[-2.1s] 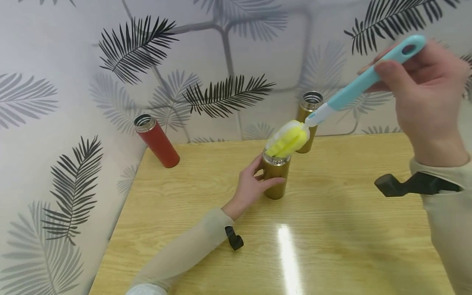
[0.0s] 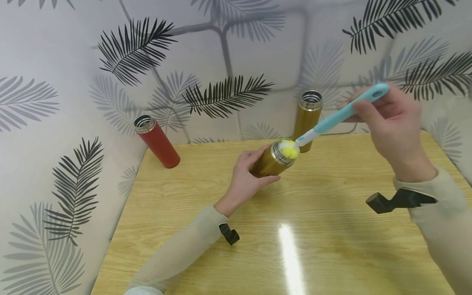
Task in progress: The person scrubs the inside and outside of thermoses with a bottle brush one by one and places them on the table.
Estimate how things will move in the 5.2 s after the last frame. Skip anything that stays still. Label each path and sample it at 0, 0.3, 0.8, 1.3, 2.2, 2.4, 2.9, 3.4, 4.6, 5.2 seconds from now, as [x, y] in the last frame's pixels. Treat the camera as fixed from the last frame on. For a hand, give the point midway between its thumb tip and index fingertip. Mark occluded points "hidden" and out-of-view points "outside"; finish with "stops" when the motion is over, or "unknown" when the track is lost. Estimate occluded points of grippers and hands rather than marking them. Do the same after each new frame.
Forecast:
bottle brush with yellow sponge and blue handle: [319, 129] [319, 132] [311, 144] [296, 155] [301, 154] [296, 158] [312, 148] [296, 157] [295, 160] [317, 150]
right hand: [344, 106] [344, 113] [334, 128] [315, 145] [324, 142] [318, 147] [337, 133] [315, 146] [316, 150] [341, 134]

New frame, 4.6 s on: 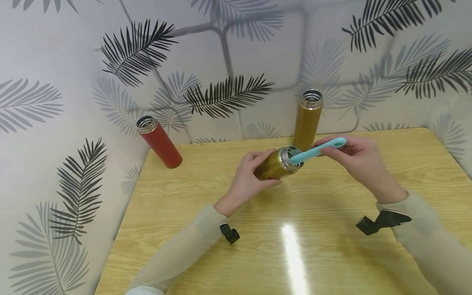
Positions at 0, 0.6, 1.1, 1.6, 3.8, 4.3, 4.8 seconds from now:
gold thermos: [277, 164] [277, 164] [277, 166] [272, 166] [269, 162] [266, 162] [270, 165]
bottle brush with yellow sponge and blue handle: [296, 159] [317, 148] [325, 144] [334, 139] hidden [377, 116] hidden
left hand: [276, 165] [276, 165] [276, 167] [272, 166] [269, 163] stops
right hand: [316, 148] [341, 132] [351, 124] [361, 120] unknown

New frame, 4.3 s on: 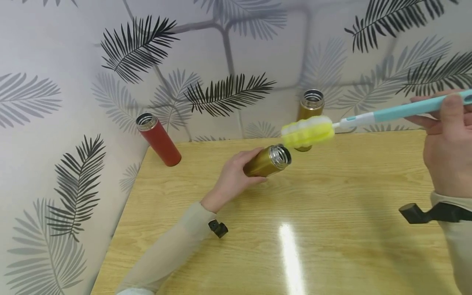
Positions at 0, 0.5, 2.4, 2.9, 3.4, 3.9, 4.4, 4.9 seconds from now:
gold thermos: [266, 161] [270, 164] [268, 161] [273, 165] [268, 160] [258, 155] [261, 168] [265, 169]
bottle brush with yellow sponge and blue handle: [379, 116] hidden [360, 125] [356, 117] [366, 118] [370, 123] [363, 120] [356, 116]
left hand: [264, 162] [266, 163] [266, 161] [271, 165] [267, 160] [259, 152] stops

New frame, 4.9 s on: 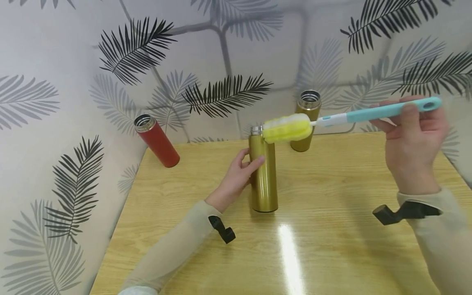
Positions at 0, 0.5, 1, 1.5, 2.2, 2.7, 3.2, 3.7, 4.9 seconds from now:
gold thermos: [263, 170] [258, 165] [257, 163] [264, 166] [260, 158] [254, 152] [249, 146] [258, 155] [263, 160]
bottle brush with yellow sponge and blue handle: [352, 116] [339, 127] [333, 141] [325, 147] [321, 156] [318, 169] [317, 177] [323, 160] [325, 151]
left hand: [259, 152] [254, 155] [253, 155] [259, 158] [254, 150] [247, 146] [242, 142] [250, 151] [257, 156]
right hand: [388, 105] [368, 128] [353, 151] [336, 157] [334, 164] [330, 172] [333, 176] [338, 166] [339, 158]

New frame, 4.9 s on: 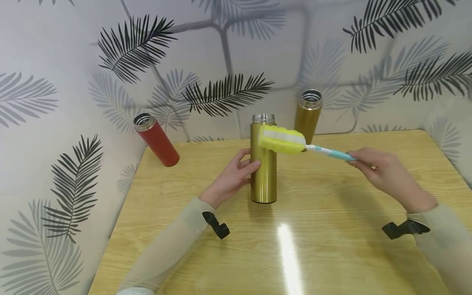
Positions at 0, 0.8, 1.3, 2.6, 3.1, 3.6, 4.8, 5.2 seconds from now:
gold thermos: [263, 160] [251, 144] [247, 142] [263, 159] [255, 149] [251, 144] [262, 158] [262, 164]
bottle brush with yellow sponge and blue handle: [326, 152] [320, 170] [320, 172] [326, 146] [324, 163] [325, 175] [332, 153] [329, 152]
left hand: [258, 156] [245, 143] [241, 142] [257, 154] [250, 146] [244, 143] [255, 157] [262, 159]
right hand: [340, 159] [334, 172] [337, 173] [338, 155] [339, 169] [339, 178] [345, 160] [345, 158]

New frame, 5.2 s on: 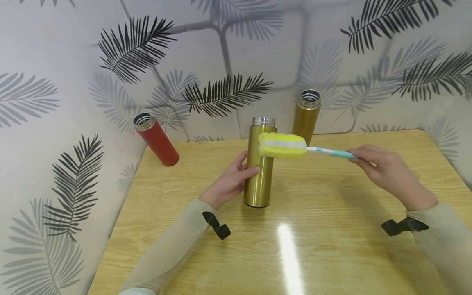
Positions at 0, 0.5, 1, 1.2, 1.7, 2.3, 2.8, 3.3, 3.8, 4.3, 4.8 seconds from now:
gold thermos: [260, 163] [259, 160] [254, 151] [252, 148] [251, 146] [263, 155] [262, 163] [264, 162] [259, 156] [251, 150] [256, 153]
bottle brush with yellow sponge and blue handle: [327, 152] [324, 146] [317, 162] [317, 170] [321, 174] [326, 158] [326, 153] [326, 150] [322, 163] [320, 176] [320, 175]
left hand: [260, 158] [257, 156] [248, 150] [245, 147] [245, 145] [252, 154] [260, 161] [259, 158] [254, 152] [248, 147] [249, 150]
right hand: [343, 158] [338, 156] [328, 167] [328, 171] [332, 175] [337, 163] [339, 158] [335, 158] [332, 167] [332, 174] [333, 171]

